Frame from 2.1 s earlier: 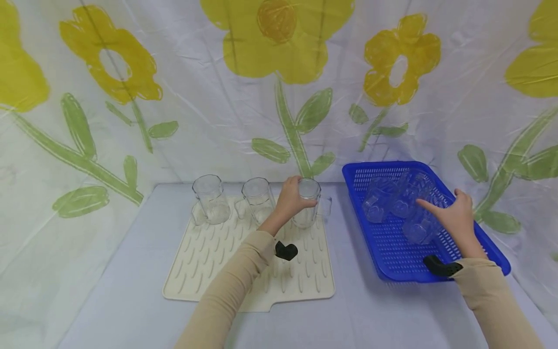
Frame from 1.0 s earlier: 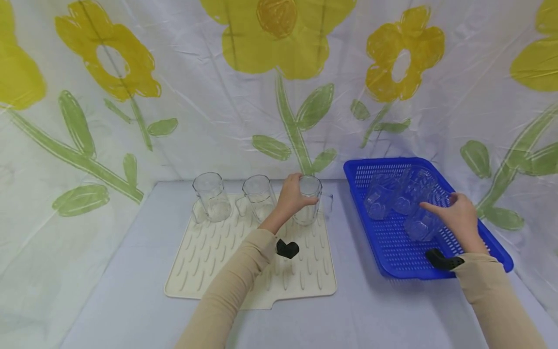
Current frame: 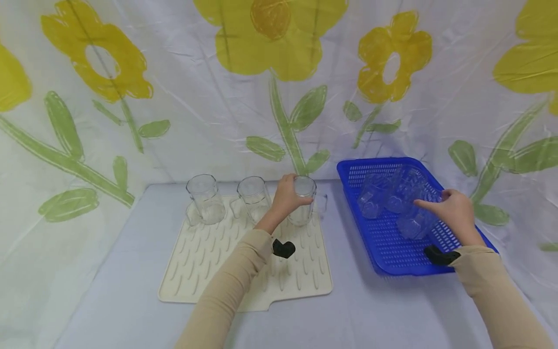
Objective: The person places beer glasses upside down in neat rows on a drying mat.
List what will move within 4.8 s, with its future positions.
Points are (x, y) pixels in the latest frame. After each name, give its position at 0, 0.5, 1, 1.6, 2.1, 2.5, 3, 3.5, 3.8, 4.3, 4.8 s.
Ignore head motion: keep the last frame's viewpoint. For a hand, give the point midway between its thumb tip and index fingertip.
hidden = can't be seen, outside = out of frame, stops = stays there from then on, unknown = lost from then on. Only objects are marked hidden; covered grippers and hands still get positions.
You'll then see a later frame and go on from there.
clear glass beer mug: (421, 217) (425, 206) (412, 202) (386, 213) (371, 227) (360, 240) (349, 252) (341, 260) (341, 262) (336, 264) (333, 263)
left hand: (302, 187) (302, 186) (302, 186) (302, 187) (302, 187) (302, 187) (301, 187) (298, 187) (298, 186) (297, 184) (290, 200)
right hand: (425, 199) (436, 188) (427, 183) (397, 197) (376, 214) (363, 225) (353, 238) (345, 245) (344, 246) (341, 246) (338, 246)

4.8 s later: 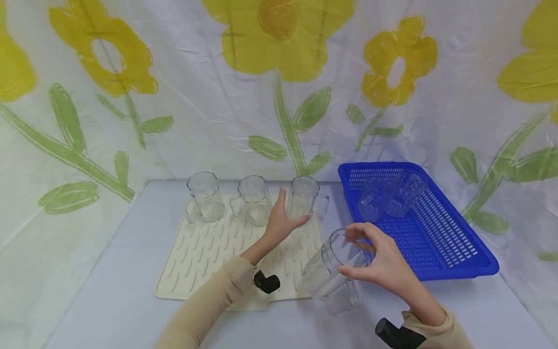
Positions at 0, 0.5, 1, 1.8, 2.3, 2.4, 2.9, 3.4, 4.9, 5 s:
clear glass beer mug: (332, 265) (331, 264) (331, 262) (329, 261) (316, 258) (313, 258) (307, 257) (306, 258) (299, 263) (299, 263)
left hand: (291, 201) (304, 247) (310, 272) (307, 277) (288, 269) (284, 268) (276, 257) (273, 248) (298, 250) (298, 251)
right hand: (338, 248) (338, 247) (337, 246) (338, 245) (336, 247) (336, 248) (336, 256) (331, 265) (293, 276) (292, 275)

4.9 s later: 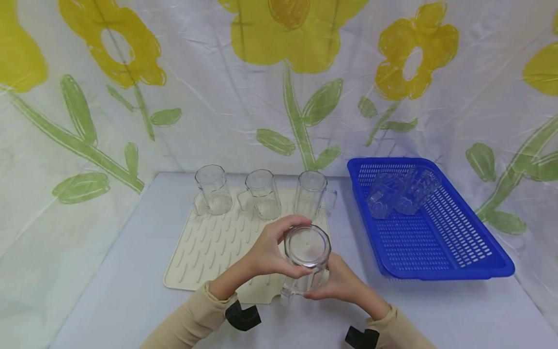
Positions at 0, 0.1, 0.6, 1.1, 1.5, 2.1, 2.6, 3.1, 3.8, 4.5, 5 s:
clear glass beer mug: (306, 260) (306, 260) (303, 259) (295, 257) (275, 250) (219, 248) (191, 253) stops
left hand: (305, 247) (305, 248) (302, 248) (293, 243) (271, 237) (210, 235) (177, 241) (172, 241) (175, 240) (177, 237) (178, 237)
right hand: (299, 272) (299, 272) (296, 270) (296, 267) (305, 267) (314, 266) (313, 265) (315, 264) (315, 263) (327, 246) (348, 213)

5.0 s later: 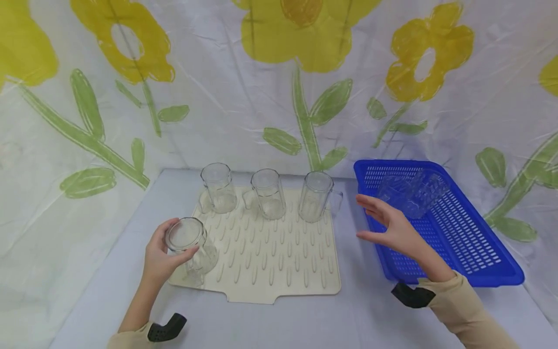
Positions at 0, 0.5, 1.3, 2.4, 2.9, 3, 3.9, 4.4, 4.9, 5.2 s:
clear glass beer mug: (391, 193) (391, 193) (391, 193) (391, 200) (393, 201) (393, 201) (406, 185) (395, 188) (376, 207) (365, 223)
right hand: (354, 215) (388, 183) (404, 180) (397, 184) (398, 184) (398, 184) (413, 168) (398, 172) (372, 194) (357, 209)

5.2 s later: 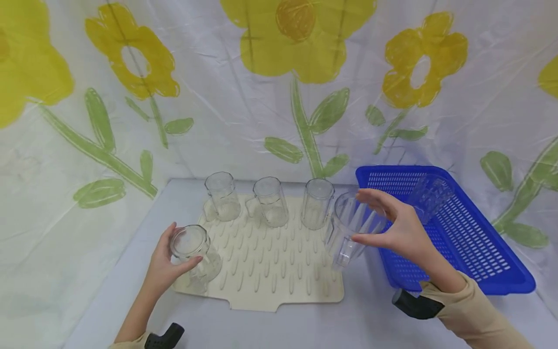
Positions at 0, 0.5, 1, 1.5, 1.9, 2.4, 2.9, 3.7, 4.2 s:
clear glass beer mug: (352, 227) (345, 240) (341, 244) (334, 251) (330, 255) (331, 257) (327, 258) (311, 257) (307, 257)
left hand: (183, 242) (195, 241) (277, 258) (308, 268) (311, 272) (311, 274) (302, 274) (275, 259) (268, 250)
right hand: (353, 214) (343, 227) (340, 230) (333, 237) (329, 241) (330, 244) (332, 242) (342, 247) (335, 259)

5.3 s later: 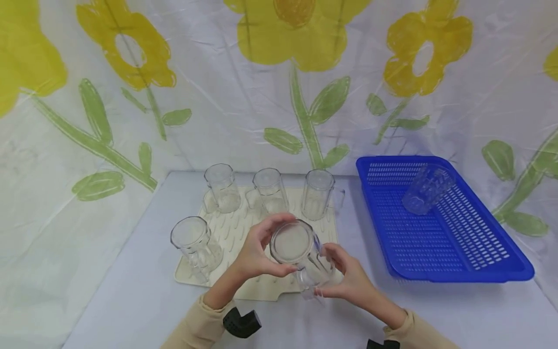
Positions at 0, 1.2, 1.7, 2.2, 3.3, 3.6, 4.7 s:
clear glass beer mug: (303, 253) (298, 255) (289, 253) (271, 252) (260, 250) stops
left hand: (291, 243) (295, 246) (286, 241) (267, 241) (257, 238) stops
right hand: (313, 269) (298, 267) (301, 269) (311, 268) (318, 262) (321, 258) (392, 188)

